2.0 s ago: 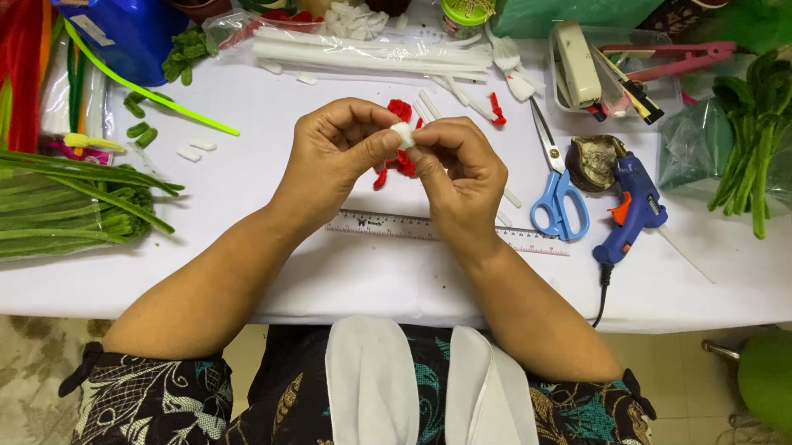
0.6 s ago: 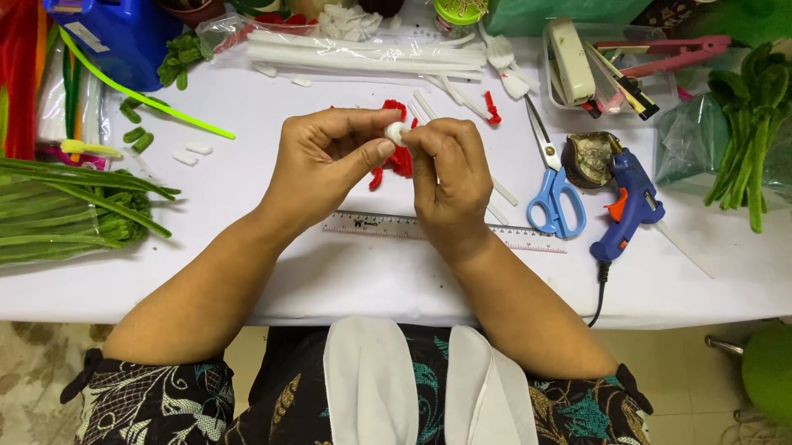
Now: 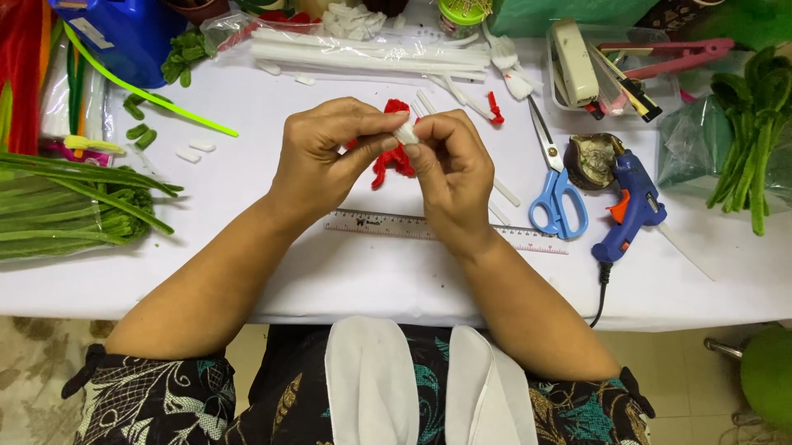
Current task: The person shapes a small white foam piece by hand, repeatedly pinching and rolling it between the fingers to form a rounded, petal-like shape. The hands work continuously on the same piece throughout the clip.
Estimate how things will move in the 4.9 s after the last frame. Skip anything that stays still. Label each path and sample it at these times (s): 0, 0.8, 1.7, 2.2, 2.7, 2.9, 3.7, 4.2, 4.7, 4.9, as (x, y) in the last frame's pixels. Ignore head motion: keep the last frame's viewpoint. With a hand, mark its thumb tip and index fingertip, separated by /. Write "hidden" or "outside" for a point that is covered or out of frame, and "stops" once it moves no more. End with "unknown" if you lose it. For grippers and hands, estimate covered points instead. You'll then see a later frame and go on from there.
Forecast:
small white fuzzy craft piece: (405, 133) (404, 135) (394, 130) (399, 135) (399, 139) (401, 137) (398, 138) (394, 141) (381, 129) (382, 128)
left hand: (396, 135)/(404, 119) (403, 129)/(411, 124) (394, 130)/(398, 126) (397, 138)/(396, 135) (393, 140)/(401, 146) (400, 140)/(404, 134) (400, 138)/(403, 141) (396, 137)/(399, 145) (380, 124)/(384, 132) (384, 124)/(385, 132)
right hand: (413, 140)/(412, 137) (406, 140)/(399, 139) (410, 138)/(425, 143) (399, 148)/(405, 140) (413, 149)/(409, 144) (413, 150)/(409, 145) (407, 151)/(410, 151) (400, 153)/(404, 150) (404, 145)/(391, 132) (388, 150)/(390, 143)

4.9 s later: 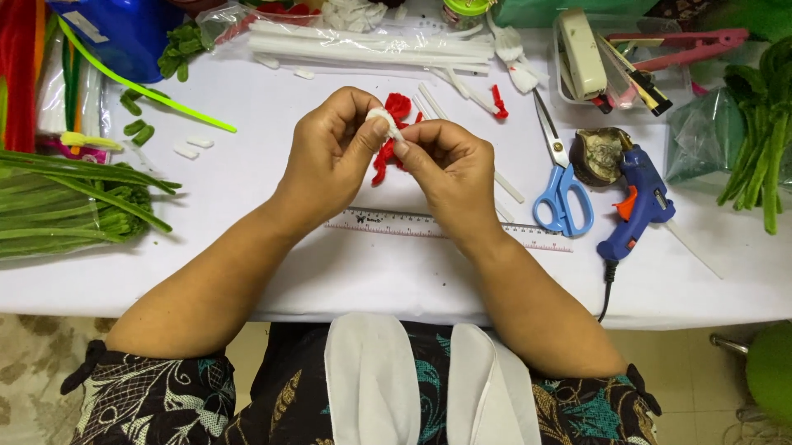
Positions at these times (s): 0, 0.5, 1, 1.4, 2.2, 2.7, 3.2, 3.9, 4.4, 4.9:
small white fuzzy craft piece: (385, 122) (387, 126) (393, 133) (396, 138) (382, 128) (386, 137) (394, 154) (390, 144) (390, 154) (385, 137)
left hand: (386, 118)/(388, 126) (390, 124)/(394, 134) (402, 141)/(399, 138) (404, 143)/(408, 147) (395, 134)/(395, 139) (397, 148)/(399, 147) (405, 156)/(407, 153) (398, 153)/(390, 98) (390, 159)/(391, 101) (393, 149)/(368, 60)
right hand: (391, 145)/(393, 138) (407, 147)/(399, 133) (407, 135)/(405, 143) (414, 146)/(412, 153) (402, 136)/(401, 143) (408, 139)/(403, 150) (406, 163)/(400, 161) (416, 149)/(411, 156) (403, 167)/(404, 166) (409, 149)/(411, 146)

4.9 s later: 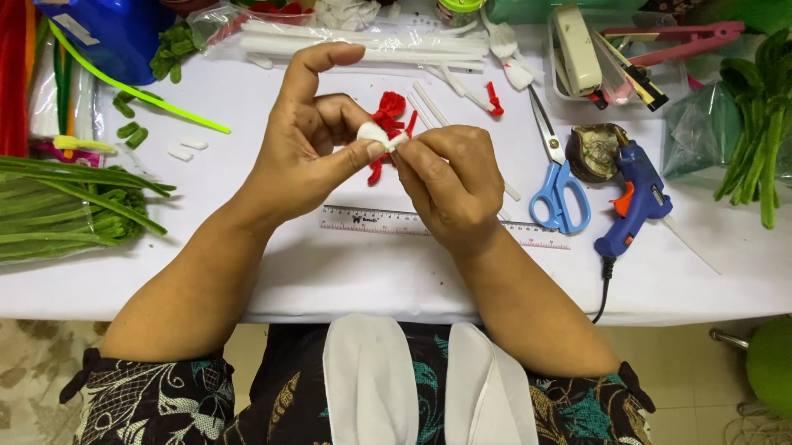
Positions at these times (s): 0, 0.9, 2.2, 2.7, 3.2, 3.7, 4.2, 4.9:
small white fuzzy craft piece: (376, 136) (386, 136) (399, 114) (425, 95) (425, 102) (408, 115) (409, 126) (418, 120)
left hand: (385, 148)/(358, 58) (396, 145)/(353, 66) (403, 131)/(403, 101) (414, 100)/(424, 83) (419, 113)/(415, 91) (419, 127)/(415, 104) (419, 137)/(414, 113) (426, 143)/(404, 75)
right hand: (400, 148)/(403, 145) (407, 142)/(405, 148) (411, 111)/(408, 101) (433, 92)/(435, 81) (438, 107)/(444, 98) (427, 122)/(423, 111) (421, 118)/(421, 109) (436, 108)/(433, 104)

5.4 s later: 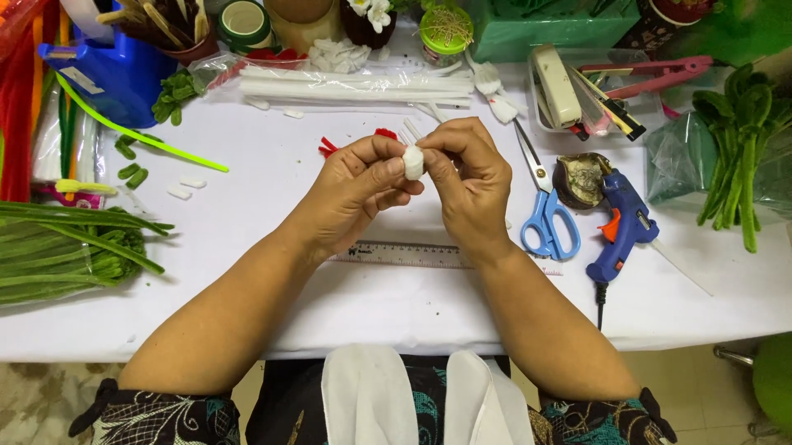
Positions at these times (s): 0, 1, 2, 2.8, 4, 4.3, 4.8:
small white fuzzy craft piece: (413, 162) (392, 168) (400, 181) (398, 161) (402, 161) (396, 147) (399, 154)
left hand: (402, 163)/(409, 153) (391, 156)/(398, 146) (401, 181)/(399, 164) (402, 180)/(399, 130) (409, 172)/(411, 155) (400, 161)/(403, 161) (403, 169)/(406, 172)
right hand: (426, 146)/(421, 143) (406, 166)/(398, 164) (410, 163)/(402, 168) (403, 171)/(404, 151) (414, 159)/(413, 161) (408, 160)/(412, 148) (413, 164)/(411, 157)

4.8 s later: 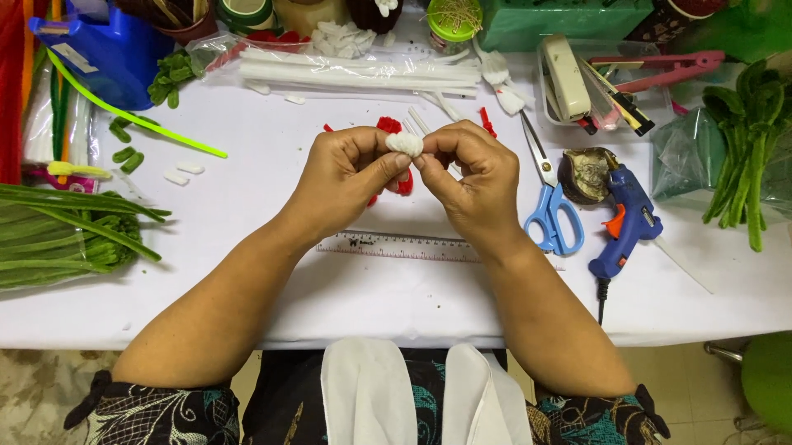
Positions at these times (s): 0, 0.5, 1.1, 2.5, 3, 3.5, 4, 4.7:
small white fuzzy craft piece: (405, 143) (408, 158) (416, 151) (420, 158) (421, 157) (418, 143) (414, 142) (418, 153)
left hand: (408, 159)/(411, 163) (403, 172)/(404, 177) (414, 162)/(417, 165) (410, 164)/(413, 171) (409, 163)/(411, 166) (414, 153)/(418, 144) (401, 145)/(404, 146) (407, 150)/(406, 160)
right hand: (419, 154)/(417, 148) (412, 165)/(419, 158) (418, 157)/(430, 158) (424, 169)/(423, 162) (419, 160)/(426, 165) (424, 149)/(425, 147) (416, 151)/(421, 130) (421, 158)/(421, 159)

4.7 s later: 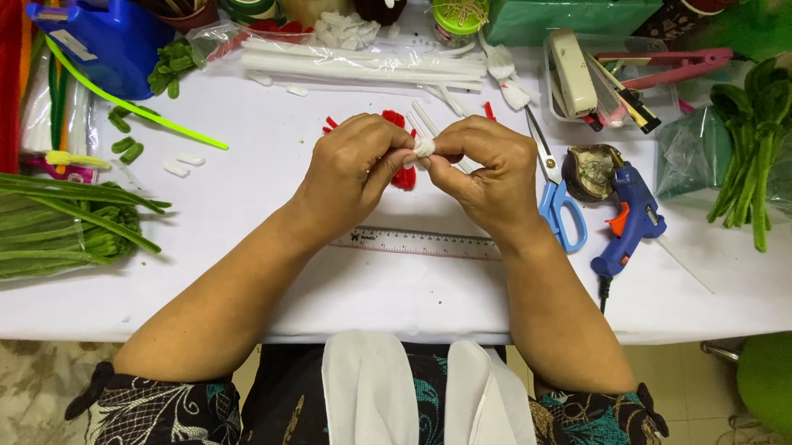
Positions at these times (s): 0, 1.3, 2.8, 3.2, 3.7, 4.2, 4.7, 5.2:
small white fuzzy craft piece: (423, 147) (424, 145) (412, 153) (414, 136) (402, 162) (407, 149) stops
left hand: (412, 144)/(411, 154) (416, 150)/(418, 145) (419, 164)/(416, 153) (415, 137)/(422, 131) (407, 158)/(408, 164) (409, 135)/(410, 139) (410, 143)/(410, 148) (416, 150)/(408, 119)
right hand: (426, 153)/(427, 153) (425, 149)/(428, 143) (419, 158)/(420, 151) (423, 141)/(426, 132) (409, 157)/(405, 153) (419, 145)/(414, 141) (418, 144)/(409, 145) (422, 144)/(414, 148)

